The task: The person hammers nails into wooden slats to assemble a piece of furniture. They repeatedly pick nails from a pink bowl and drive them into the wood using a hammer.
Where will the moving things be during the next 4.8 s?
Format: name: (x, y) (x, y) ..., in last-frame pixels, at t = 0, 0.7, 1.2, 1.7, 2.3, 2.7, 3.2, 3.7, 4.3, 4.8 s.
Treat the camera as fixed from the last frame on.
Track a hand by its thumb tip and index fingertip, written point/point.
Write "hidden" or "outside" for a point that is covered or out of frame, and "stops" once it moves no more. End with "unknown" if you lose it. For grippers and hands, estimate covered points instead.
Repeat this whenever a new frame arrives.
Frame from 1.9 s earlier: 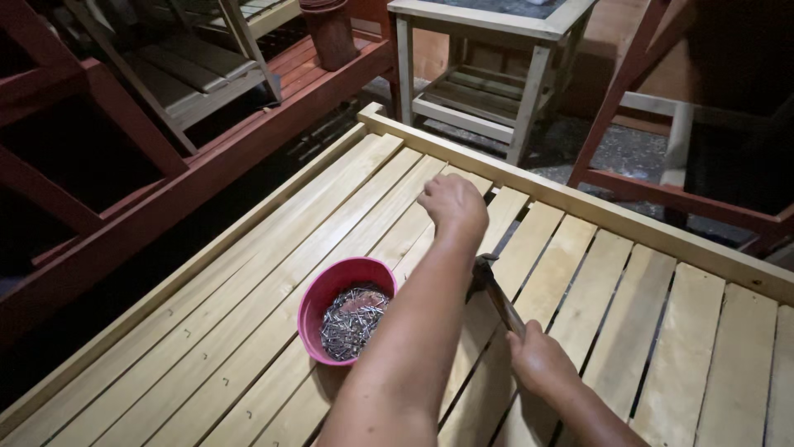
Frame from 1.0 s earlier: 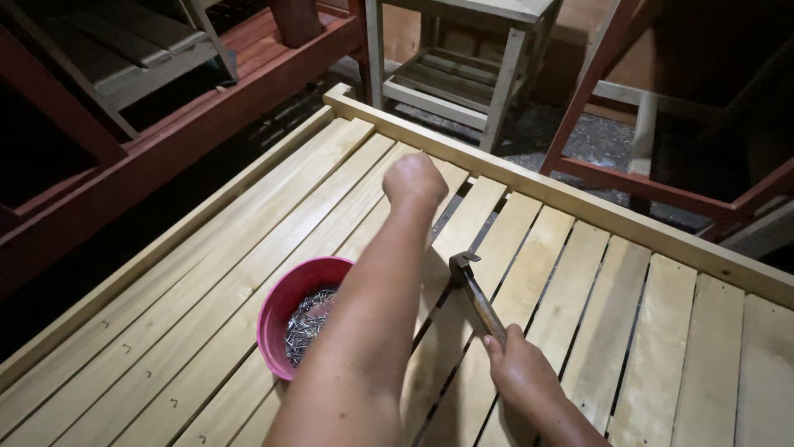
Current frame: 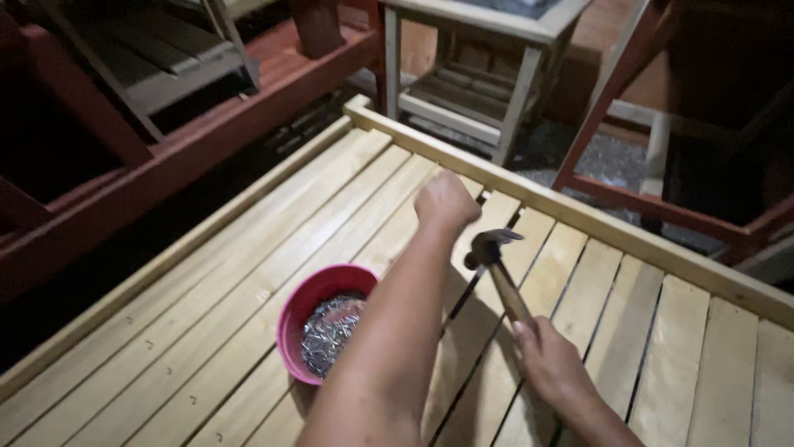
claw hammer: (502, 278) (466, 218) (452, 220) (467, 136) (470, 143) (453, 220) (455, 222) (476, 155) (456, 223) (454, 232)
left hand: (464, 207)/(449, 192) (436, 219)/(421, 215) (433, 224)/(432, 222) (439, 248)/(424, 225) (430, 243)/(421, 220) (436, 244)/(425, 220) (435, 244)/(430, 222) (435, 250)/(426, 218) (433, 246)/(425, 219) (423, 237)/(422, 222)
right hand: (516, 321)/(524, 334) (485, 263)/(505, 273) (471, 260)/(495, 259) (488, 216)/(502, 215) (487, 219)/(501, 216) (473, 260)/(494, 263) (473, 263)/(492, 264) (491, 229)/(503, 230) (482, 262)/(498, 267) (476, 277)/(495, 283)

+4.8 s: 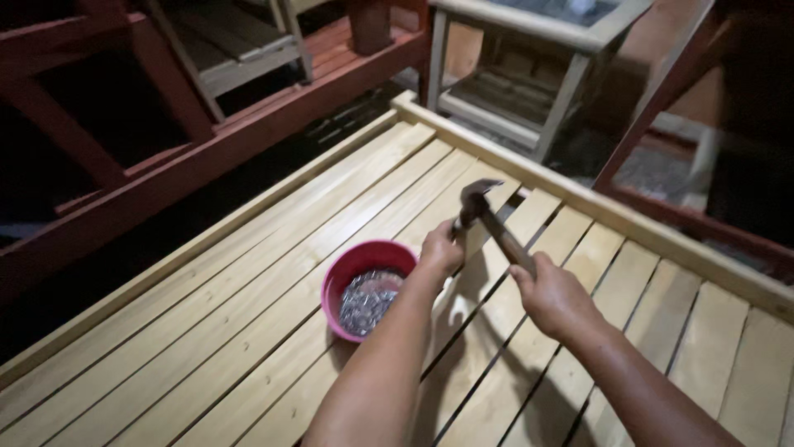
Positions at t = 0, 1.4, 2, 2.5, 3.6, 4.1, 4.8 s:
claw hammer: (494, 225) (516, 296) (517, 277) (523, 270) (484, 295) (485, 301) (497, 298)
pink bowl of nails: (370, 291) (370, 291) (370, 291) (370, 291) (370, 291) (384, 249) (386, 250)
left hand: (461, 231)/(461, 217) (461, 248)/(461, 220) (459, 238)/(467, 224) (451, 206)/(463, 221) (391, 262)/(387, 253) (406, 252)/(391, 229) (404, 257)/(375, 230)
right hand: (512, 268)/(529, 277) (532, 343)/(537, 351) (523, 334)/(529, 339) (528, 326)/(536, 327) (497, 333)/(512, 345) (497, 339)/(506, 356) (512, 324)/(505, 355)

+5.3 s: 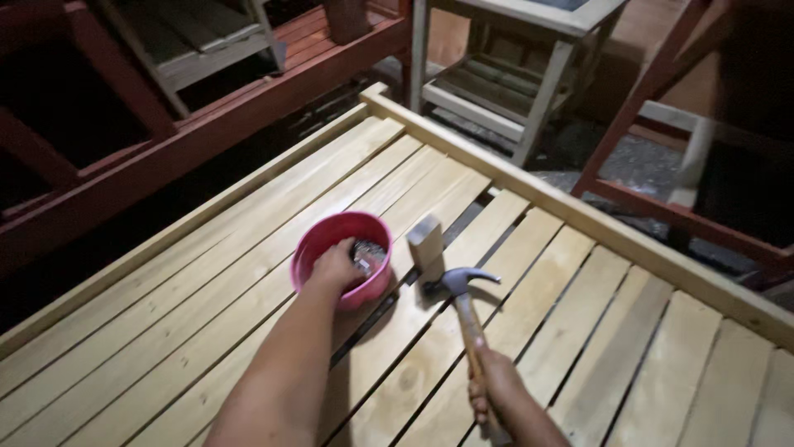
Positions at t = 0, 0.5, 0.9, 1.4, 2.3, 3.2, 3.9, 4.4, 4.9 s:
claw hammer: (466, 310) (470, 314) (474, 316) (464, 323) (481, 331) (482, 324) (486, 328) (484, 324) (480, 317)
small steel nail: hidden hidden hidden hidden hidden hidden (389, 254) (390, 262) (386, 236)
left hand: (367, 275)/(352, 239) (370, 279)/(357, 241) (376, 278)/(361, 243) (366, 281)/(354, 246) (371, 268)/(375, 255) (361, 263)/(356, 256) (388, 267)/(387, 258) (392, 260)/(393, 253) (391, 235)/(389, 235)
right hand: (482, 341)/(474, 373) (488, 347)/(481, 379) (492, 342)/(483, 374) (482, 352)/(469, 380) (500, 360)/(487, 390) (499, 353)/(487, 387) (504, 358)/(493, 391) (502, 355)/(492, 389) (496, 347)/(485, 380)

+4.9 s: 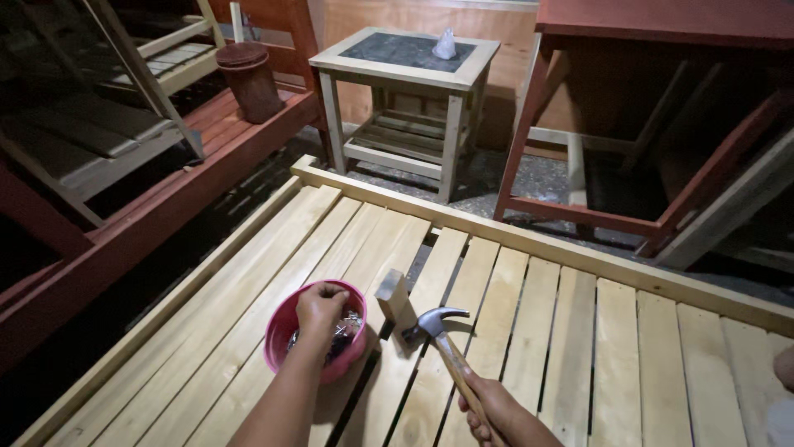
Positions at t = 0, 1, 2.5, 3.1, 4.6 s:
claw hammer: (447, 349) (490, 294) (491, 276) (475, 245) (491, 264)
small steel nail: (340, 296) (421, 222) (450, 245) (449, 243) (456, 243)
left hand: (345, 293)/(342, 293) (424, 227)/(422, 225) (453, 248)/(453, 245) (450, 250)/(451, 248) (463, 275)/(451, 253)
right hand: (468, 373)/(467, 409) (493, 318)/(489, 341) (499, 311)/(513, 320) (485, 279)/(500, 286) (503, 302)/(517, 309)

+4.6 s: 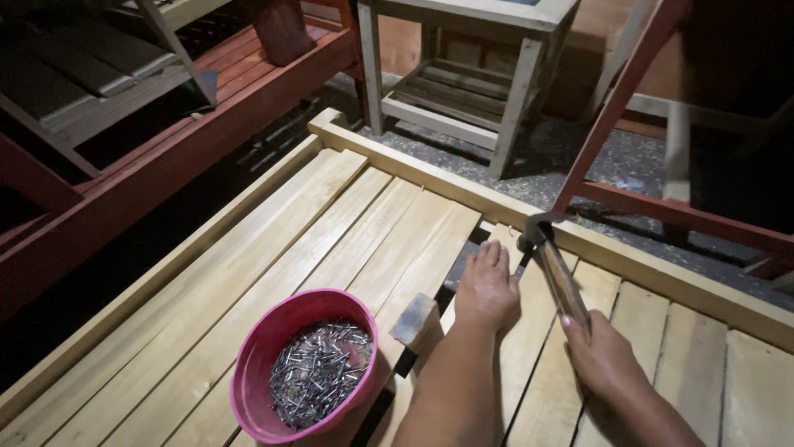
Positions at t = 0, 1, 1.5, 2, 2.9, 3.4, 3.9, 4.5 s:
claw hammer: (553, 267) (546, 244) (551, 250) (548, 249) (548, 258) (543, 252) (545, 252) (535, 249)
right hand: (566, 320)/(581, 329) (562, 292)/(570, 301) (563, 298)/(577, 309) (567, 294)/(576, 305) (567, 305)/(576, 315) (563, 300)/(573, 313) (560, 296)/(572, 310) (550, 292)/(562, 304)

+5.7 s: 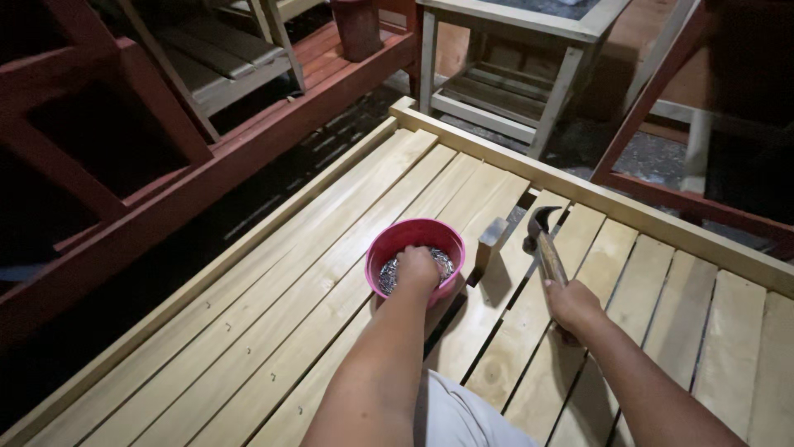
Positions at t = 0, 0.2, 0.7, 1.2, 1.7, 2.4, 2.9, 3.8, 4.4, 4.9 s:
claw hammer: (547, 248) (548, 248) (546, 250) (546, 253) (545, 253) (588, 236) (588, 241) (596, 225) (590, 228) (579, 222)
small steel nail: hidden hidden hidden (431, 248) (423, 213) (532, 211) (555, 216) (561, 217) (558, 216) hidden
left hand: (436, 263)/(425, 255) (436, 263)/(429, 257) (439, 241)/(441, 237) (435, 246)/(440, 238) (428, 213)/(427, 212) (537, 210)/(536, 208) (553, 214)/(552, 210) (556, 215)/(554, 212) (553, 234)/(548, 230) (545, 246)/(543, 226)
right hand: (548, 281)/(561, 298) (547, 281)/(563, 300) (550, 284)/(565, 300) (551, 287)/(564, 301) (550, 288)/(561, 303) (588, 276)/(601, 288) (586, 280)/(599, 292) (597, 266)/(607, 273) (598, 267)/(609, 274) (589, 261)/(600, 272)

